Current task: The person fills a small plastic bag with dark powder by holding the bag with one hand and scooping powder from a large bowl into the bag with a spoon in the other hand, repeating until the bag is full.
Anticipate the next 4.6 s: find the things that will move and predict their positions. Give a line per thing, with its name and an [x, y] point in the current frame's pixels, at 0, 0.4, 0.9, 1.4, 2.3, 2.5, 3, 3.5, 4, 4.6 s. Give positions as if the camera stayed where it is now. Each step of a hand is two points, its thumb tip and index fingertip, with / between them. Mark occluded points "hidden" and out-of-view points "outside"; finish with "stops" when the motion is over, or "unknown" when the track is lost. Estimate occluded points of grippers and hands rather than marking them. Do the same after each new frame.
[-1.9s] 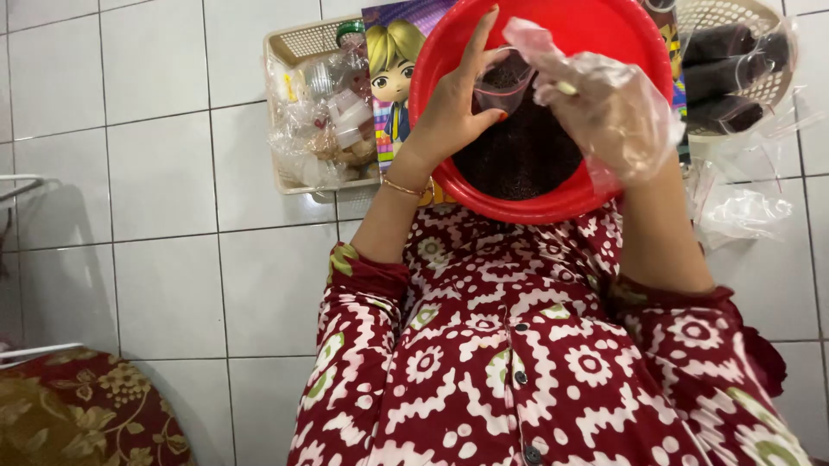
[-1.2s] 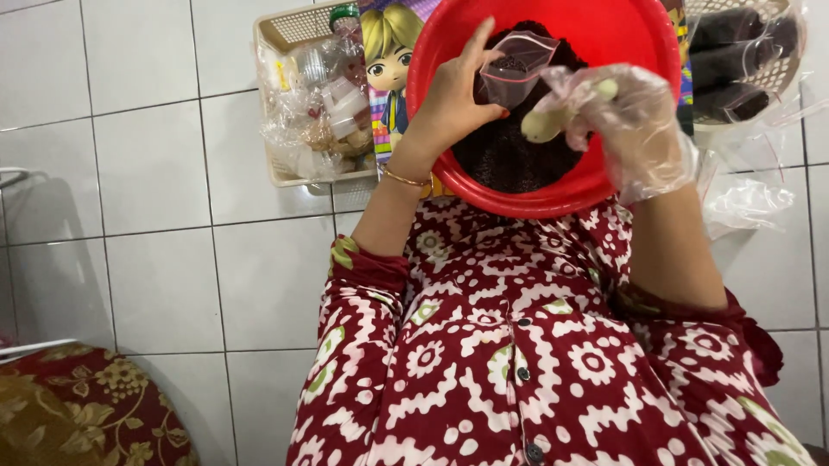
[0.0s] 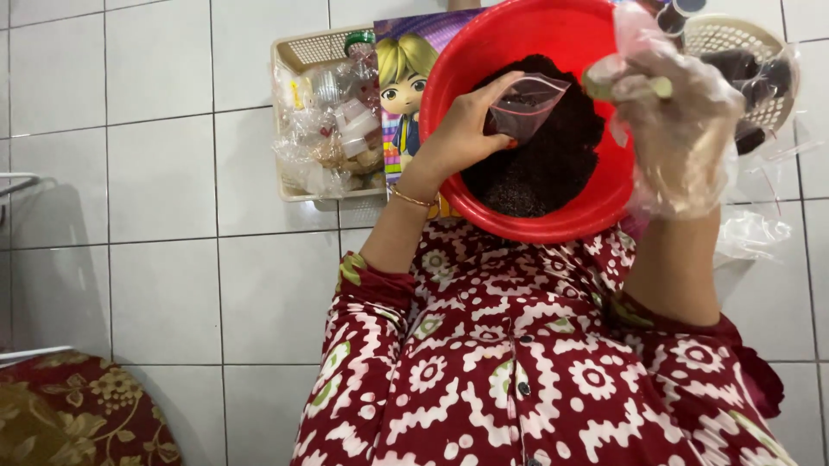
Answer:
small clear zip bag: [526, 106] [521, 111] [527, 103] [529, 104] [528, 104] [523, 98] [522, 105] [520, 100] [521, 103] [514, 92]
pale green plastic spoon: [622, 85] [569, 112] [577, 154] [588, 146] [605, 111] [589, 112] [581, 129] [609, 111] [616, 77] [577, 123]
left hand: [504, 144]/[522, 72] [509, 155]/[526, 75] [509, 147]/[523, 73] [508, 147]/[528, 71] [511, 146]/[529, 72] [509, 140]/[523, 67] [513, 149]/[523, 74] [504, 141]/[516, 68] [507, 145]/[520, 73] [503, 134]/[509, 62]
right hand: [624, 87]/[633, 49] [559, 107]/[551, 86] [597, 138]/[590, 129] [654, 106]/[648, 116] [616, 97]/[618, 90] [593, 110]/[595, 105] [591, 110]/[593, 101] [655, 81]/[653, 84] [676, 73]/[657, 70] [586, 123]/[584, 111]

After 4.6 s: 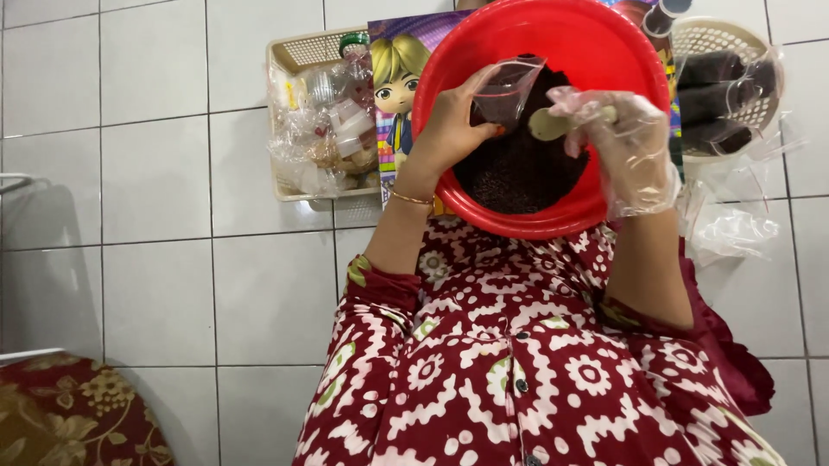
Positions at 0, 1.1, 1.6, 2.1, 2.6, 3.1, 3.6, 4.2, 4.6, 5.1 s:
small clear zip bag: [506, 92] [516, 103] [515, 108] [518, 104] [521, 102] [515, 105] [521, 99] stops
pale green plastic spoon: [567, 120] [615, 71] [560, 116] [561, 139] [562, 146] [570, 76] [513, 154] [583, 175] [539, 170] [559, 156]
left hand: [496, 134]/[501, 63] [497, 142]/[509, 73] [499, 144]/[516, 75] stops
right hand: [576, 120]/[575, 109] [624, 86]/[619, 79] [569, 73]/[552, 78] [574, 116]/[572, 115] [597, 120]/[595, 114] [608, 92]/[607, 109] [583, 199]/[543, 151] [590, 160]/[584, 153] [558, 173]/[545, 151] [571, 156]/[565, 142]

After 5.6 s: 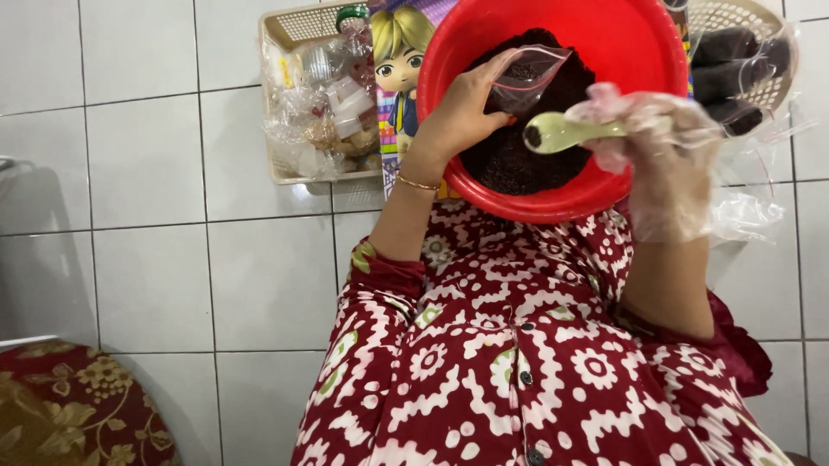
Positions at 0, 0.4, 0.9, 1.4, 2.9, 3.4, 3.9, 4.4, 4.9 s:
pale green plastic spoon: [589, 131] [587, 63] [536, 148] [597, 117] [570, 138] [583, 59] [548, 142] [597, 115] [616, 82]
left hand: [504, 124]/[521, 50] [505, 126]/[523, 48] [510, 125]/[523, 46] [525, 113]/[512, 27] [507, 125]/[511, 44] [507, 127]/[515, 46] [505, 124]/[509, 47] [505, 124]/[510, 46] [510, 123]/[517, 44]
right hand: [620, 109]/[625, 121] [613, 87]/[617, 71] [545, 161]/[541, 157] [665, 111]/[648, 96] [619, 126]/[609, 111] [614, 81]/[617, 85] [565, 135]/[564, 132] [666, 97]/[666, 88] [647, 87]/[641, 68]

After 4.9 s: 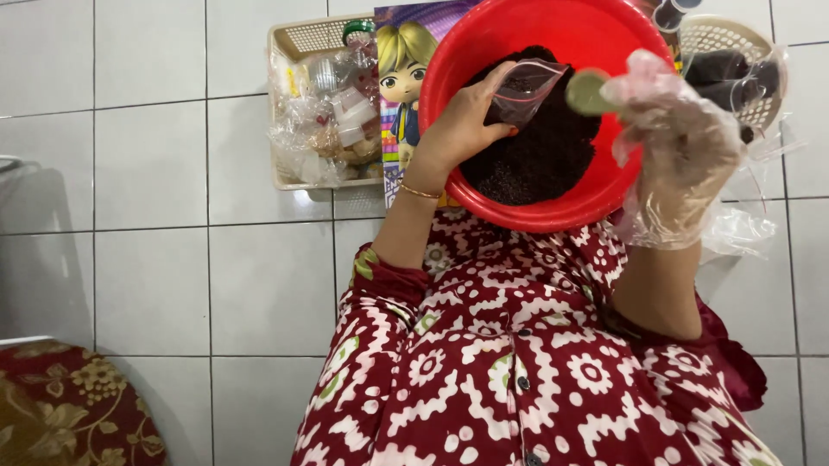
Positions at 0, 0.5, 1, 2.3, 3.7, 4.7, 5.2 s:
pale green plastic spoon: [614, 98] [568, 154] [585, 72] [627, 83] [599, 70] [604, 106] [590, 127]
left hand: [510, 136]/[518, 61] [508, 137]/[514, 59] [505, 138]/[519, 64] [506, 138]/[518, 78] stops
right hand: [643, 104]/[638, 86] [595, 137]/[596, 134] [621, 130]/[635, 74] [697, 82]/[699, 88] [631, 98]/[636, 80] [677, 107]/[685, 85] [604, 140]/[609, 132]

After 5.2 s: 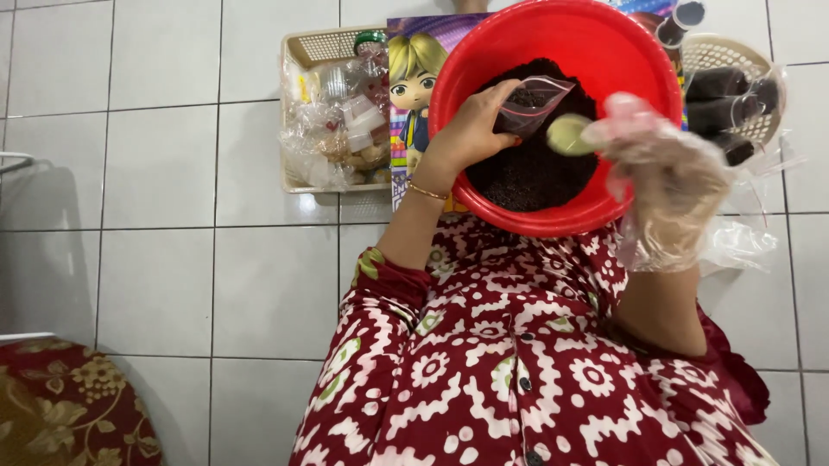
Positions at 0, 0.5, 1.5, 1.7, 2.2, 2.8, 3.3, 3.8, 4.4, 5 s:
small clear zip bag: [532, 106] [531, 107] [526, 137] [534, 149] [527, 145] [521, 148] [518, 141] [498, 149] [520, 150] [501, 154]
pale green plastic spoon: [596, 137] [584, 169] [589, 162] [560, 183] [558, 175] [616, 148] [595, 123] [559, 141] [619, 136] [559, 126]
left hand: [513, 144]/[526, 84] [525, 153]/[539, 72] [515, 114]/[532, 111] [513, 126]/[544, 136] [499, 141]/[533, 125] [501, 151]/[523, 131] [496, 144]/[517, 114] [472, 154]/[505, 123] [497, 159]/[524, 128] [477, 162]/[505, 125]
right hand: [609, 150]/[615, 141] [627, 143]/[621, 138] [584, 141]/[587, 148] [564, 183]/[564, 161] [578, 172]/[575, 152] [669, 144]/[652, 138] [597, 127]/[588, 113] [565, 134]/[558, 118] [656, 145]/[669, 139] [562, 137]/[540, 119]

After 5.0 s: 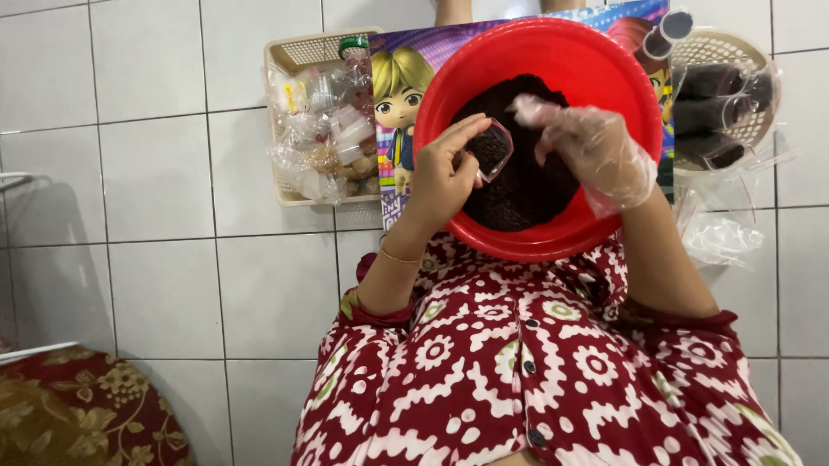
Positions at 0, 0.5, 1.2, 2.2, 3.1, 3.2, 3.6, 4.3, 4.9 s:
small clear zip bag: [488, 150] [498, 144] [505, 149] [495, 152] [494, 154] [495, 152] [495, 150] [501, 145] [506, 148]
pale green plastic spoon: [544, 119] [563, 141] [596, 117] [575, 120] [590, 127] [571, 130] [548, 144] [560, 164] [585, 131]
left hand: [465, 159]/[490, 120] [476, 155]/[497, 115] [486, 165]/[504, 119] [477, 169]/[495, 123] [477, 170]/[495, 122] [476, 171]/[489, 111] [479, 175]/[476, 101] [510, 186]/[501, 106] [519, 177]/[506, 124]
right hand: [548, 130]/[524, 113] [566, 155]/[556, 145] [628, 149]/[622, 133] [595, 145]/[598, 128] [646, 143]/[642, 125] [618, 155]/[611, 144] [561, 166]/[543, 138] [592, 163]/[580, 144] [599, 149]/[602, 133]

